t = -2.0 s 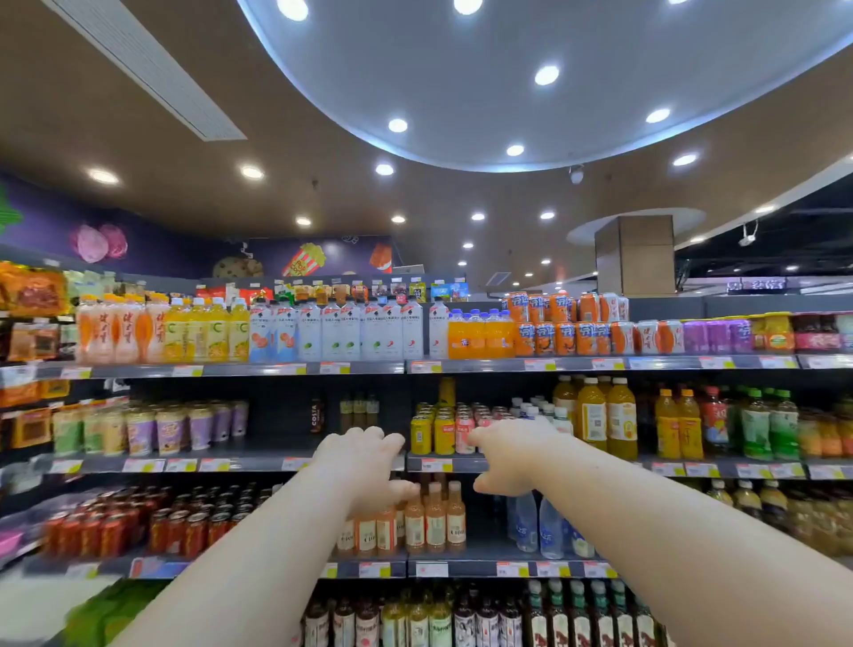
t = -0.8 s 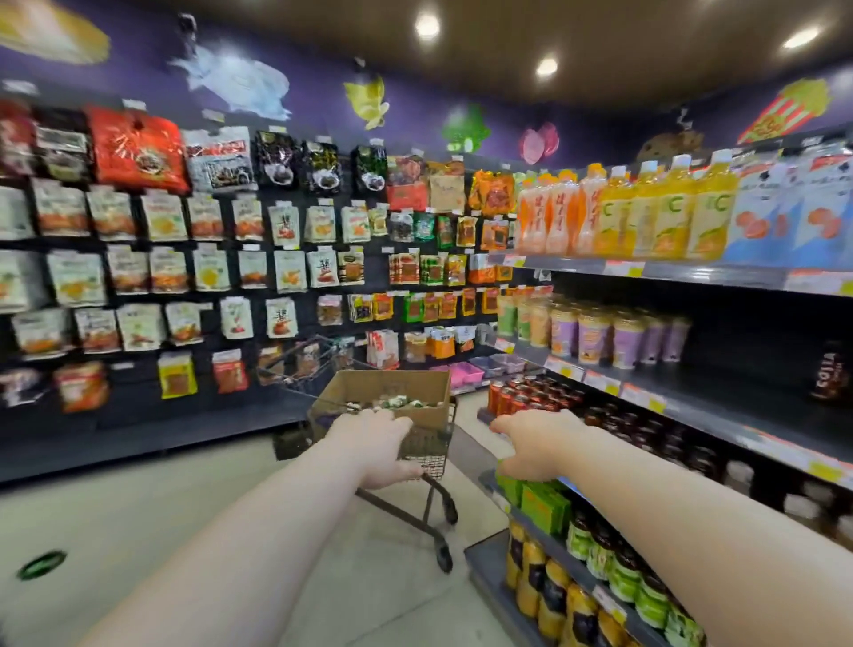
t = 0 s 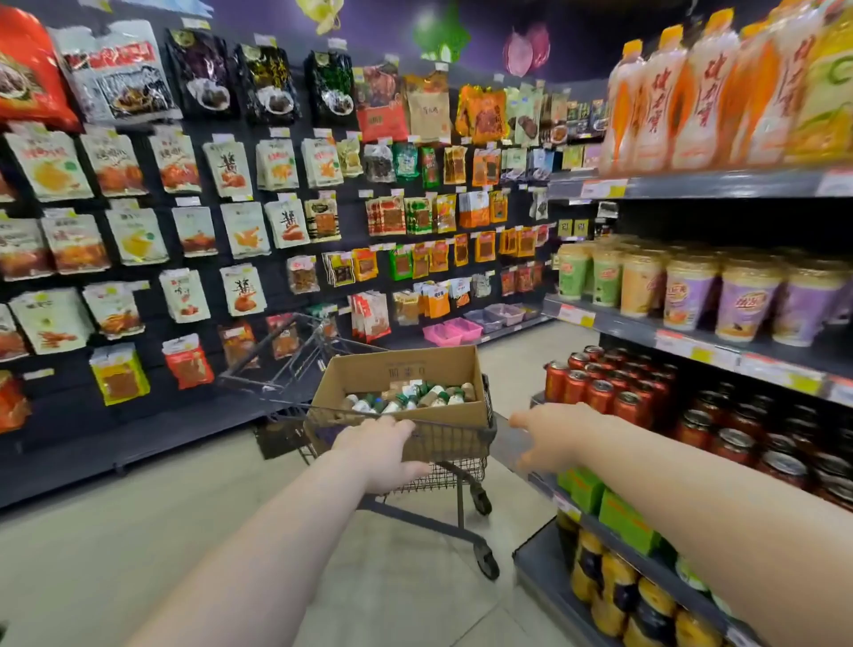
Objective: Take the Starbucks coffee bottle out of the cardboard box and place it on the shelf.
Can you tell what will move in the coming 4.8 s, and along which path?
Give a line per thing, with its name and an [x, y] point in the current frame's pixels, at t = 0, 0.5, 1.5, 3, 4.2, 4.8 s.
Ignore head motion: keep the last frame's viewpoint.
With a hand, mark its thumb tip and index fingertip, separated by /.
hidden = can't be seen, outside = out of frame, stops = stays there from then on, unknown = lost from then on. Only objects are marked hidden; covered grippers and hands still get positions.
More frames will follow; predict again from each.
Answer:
Starbucks coffee bottle with green cap: hidden hidden [378, 388] [391, 389] [523, 389] [788, 483]
Starbucks coffee bottle with green cap: hidden hidden [432, 377] [444, 387] [568, 410] outside
left hand: [432, 462]/[411, 418] [402, 374]/[390, 352] [389, 380]/[386, 371] [402, 388]/[395, 382] [544, 391]/[546, 383] [842, 491]/[845, 474]
right hand: [510, 456]/[503, 427] [450, 364]/[445, 350] [435, 372]/[444, 369] [435, 383]/[450, 384] [561, 399]/[585, 402] outside

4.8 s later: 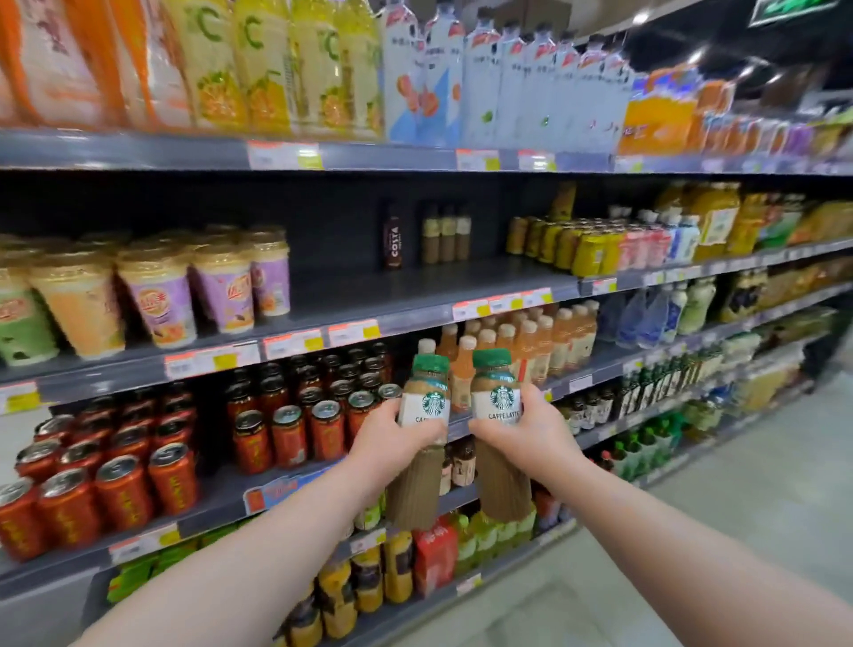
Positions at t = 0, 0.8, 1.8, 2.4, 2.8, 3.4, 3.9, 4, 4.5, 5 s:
Starbucks coffee bottle with green cap: [420, 443] [470, 273] [464, 237] [448, 238] [443, 237] [443, 237] [452, 230] [452, 230] hidden hidden
Starbucks coffee bottle with green cap: [500, 435] [521, 276] [477, 241] [465, 240] [459, 238] [458, 235] [468, 229] [468, 229] hidden hidden
left hand: [440, 420]/[430, 406] [483, 262]/[478, 260] [461, 236]/[461, 232] [452, 236]/[439, 231] [448, 248]/[430, 237] [445, 247]/[425, 238] [440, 265]/[417, 246] [432, 269]/[407, 249] [331, 326]/[286, 307] [48, 617]/outside
right hand: [469, 417]/[493, 402] [503, 265]/[521, 259] [463, 242]/[476, 233] [458, 254]/[458, 241] [451, 252]/[452, 241] [451, 251]/[455, 238] [443, 262]/[435, 238] [435, 266]/[425, 244] [336, 309]/[317, 284] [91, 550]/[33, 515]

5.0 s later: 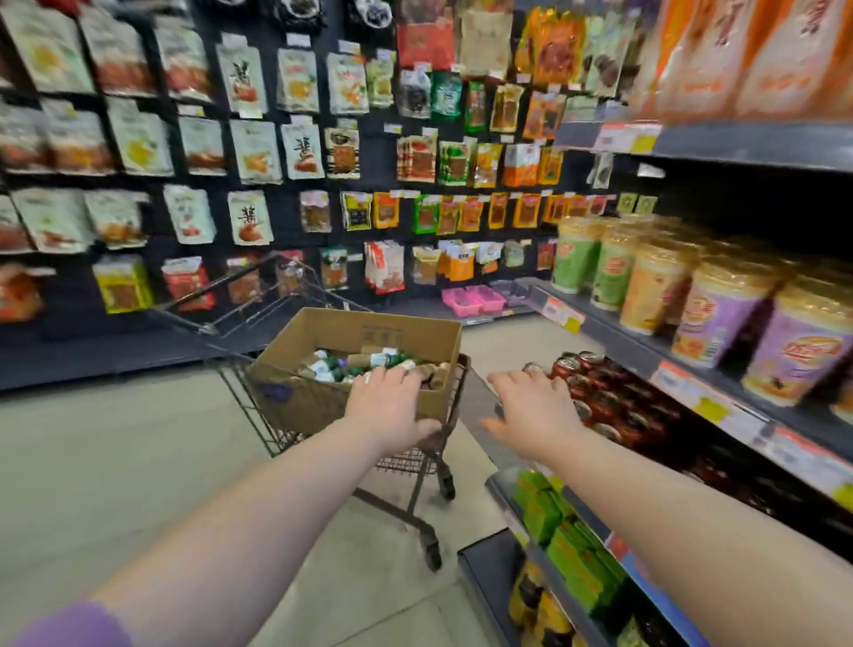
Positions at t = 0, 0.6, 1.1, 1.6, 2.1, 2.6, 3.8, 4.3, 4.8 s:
Starbucks coffee bottle with green cap: hidden [397, 374] [397, 374] [397, 374] [397, 374] [399, 373] [393, 352] [413, 335] [483, 434]
Starbucks coffee bottle with green cap: hidden [391, 391] [391, 391] [391, 391] [391, 391] [390, 400] [411, 355] [426, 341] [481, 457]
left hand: [441, 417]/[420, 371] [349, 362]/[329, 337] [360, 342]/[345, 325] [358, 338]/[354, 325] [372, 357]/[375, 350] [397, 367]/[397, 363] [399, 349]/[396, 337] [416, 333]/[418, 318] [479, 441]/[493, 408]
right hand: [477, 412]/[486, 372] [383, 354]/[389, 340] [399, 340]/[405, 330] [394, 350]/[405, 344] [390, 376]/[407, 379] [388, 386]/[408, 397] [407, 347]/[423, 349] [424, 331]/[442, 332] [483, 433]/[517, 447]

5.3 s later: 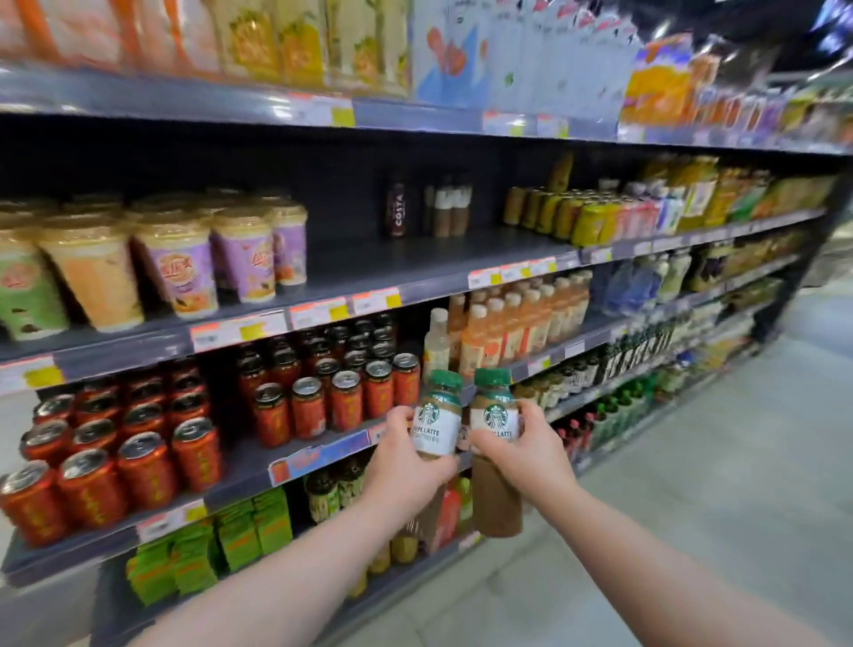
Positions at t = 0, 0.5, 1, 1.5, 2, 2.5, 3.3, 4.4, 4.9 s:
Starbucks coffee bottle with green cap: [432, 447] [480, 282] [458, 230] [454, 215] [473, 208] [480, 210] [498, 205] [509, 194] hidden
Starbucks coffee bottle with green cap: [496, 452] [522, 291] [508, 227] [498, 213] [484, 204] [490, 196] [490, 196] [490, 196] hidden
left hand: [458, 457]/[423, 413] [499, 286]/[474, 261] [474, 234]/[452, 212] [461, 220]/[440, 202] [473, 217]/[456, 200] [484, 218]/[460, 200] [478, 250]/[456, 242] [469, 239]/[445, 230] [406, 307]/[362, 297]
right hand: [473, 430]/[498, 418] [506, 281]/[524, 268] [495, 217]/[512, 212] [486, 210]/[501, 205] [471, 207]/[478, 198] [479, 198]/[480, 198] [490, 210]/[494, 197] [477, 220]/[469, 208] [401, 285]/[378, 264]

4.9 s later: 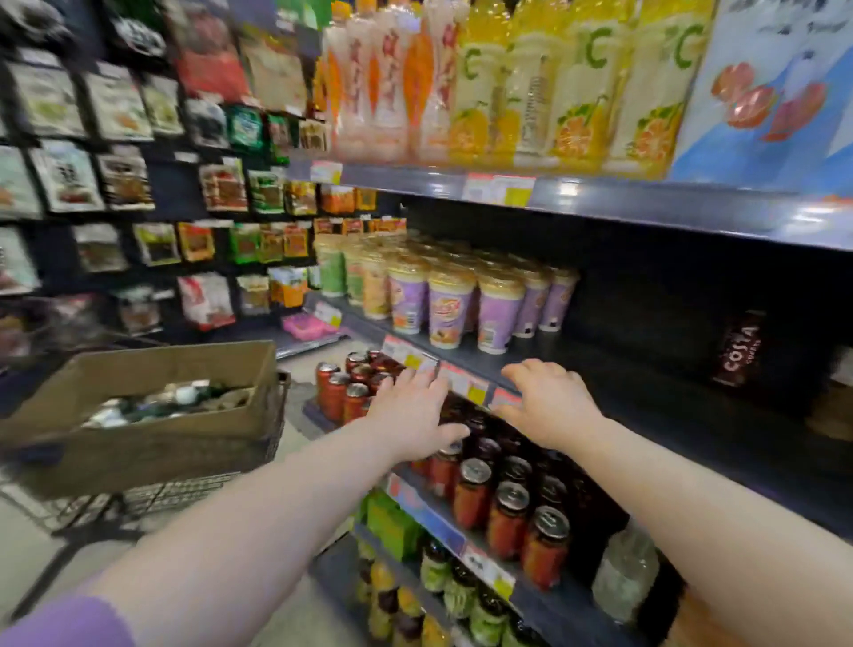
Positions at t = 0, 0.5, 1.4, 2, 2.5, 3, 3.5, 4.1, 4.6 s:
Starbucks coffee bottle with green cap: hidden hidden hidden [97, 424] [97, 424] [97, 424] [93, 433] [93, 403] [129, 362]
Starbucks coffee bottle with green cap: hidden hidden hidden [158, 428] [158, 428] [158, 428] [161, 437] [154, 411] [159, 371]
left hand: [468, 425]/[446, 382] [147, 499]/[120, 460] [101, 406]/[77, 392] [65, 386]/[56, 378] [89, 390]/[85, 384] [106, 415]/[100, 408] [110, 431]/[99, 430] [109, 403]/[108, 397] [146, 361]/[149, 355]
right hand: [486, 399]/[499, 365] [185, 464]/[206, 425] [149, 390]/[160, 377] [127, 392]/[147, 383] [154, 401]/[171, 400] [157, 422]/[177, 427] [149, 431]/[184, 435] [146, 410]/[164, 408] [157, 368]/[176, 367]

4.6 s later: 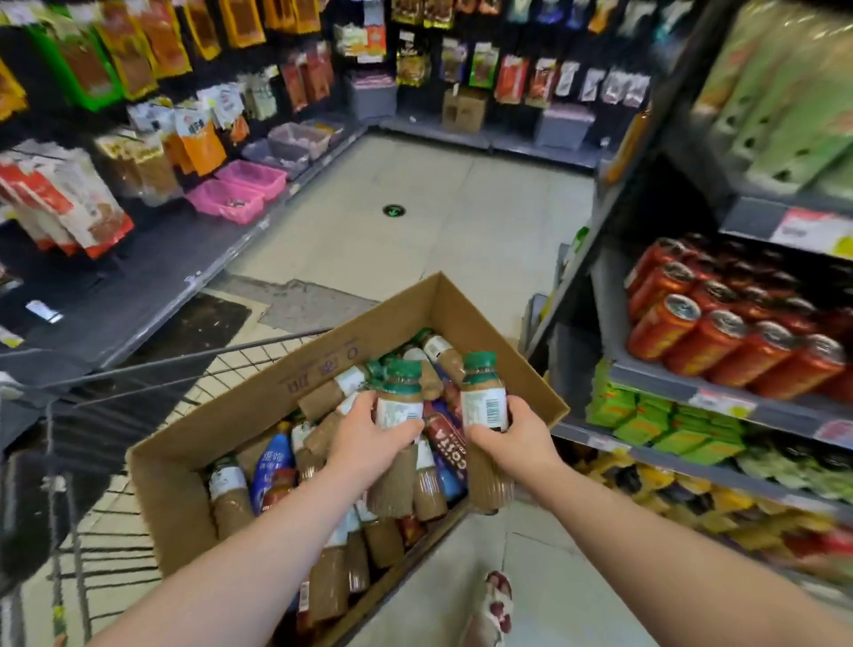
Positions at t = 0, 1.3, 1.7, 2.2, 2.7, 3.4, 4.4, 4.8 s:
Starbucks coffee bottle with green cap: [396, 438] outside outside outside outside outside outside outside
Starbucks coffee bottle with green cap: [486, 431] outside outside outside outside outside outside outside
left hand: [419, 419]/[394, 399] outside outside outside outside outside outside outside
right hand: [463, 423]/[486, 404] outside outside outside outside outside outside outside

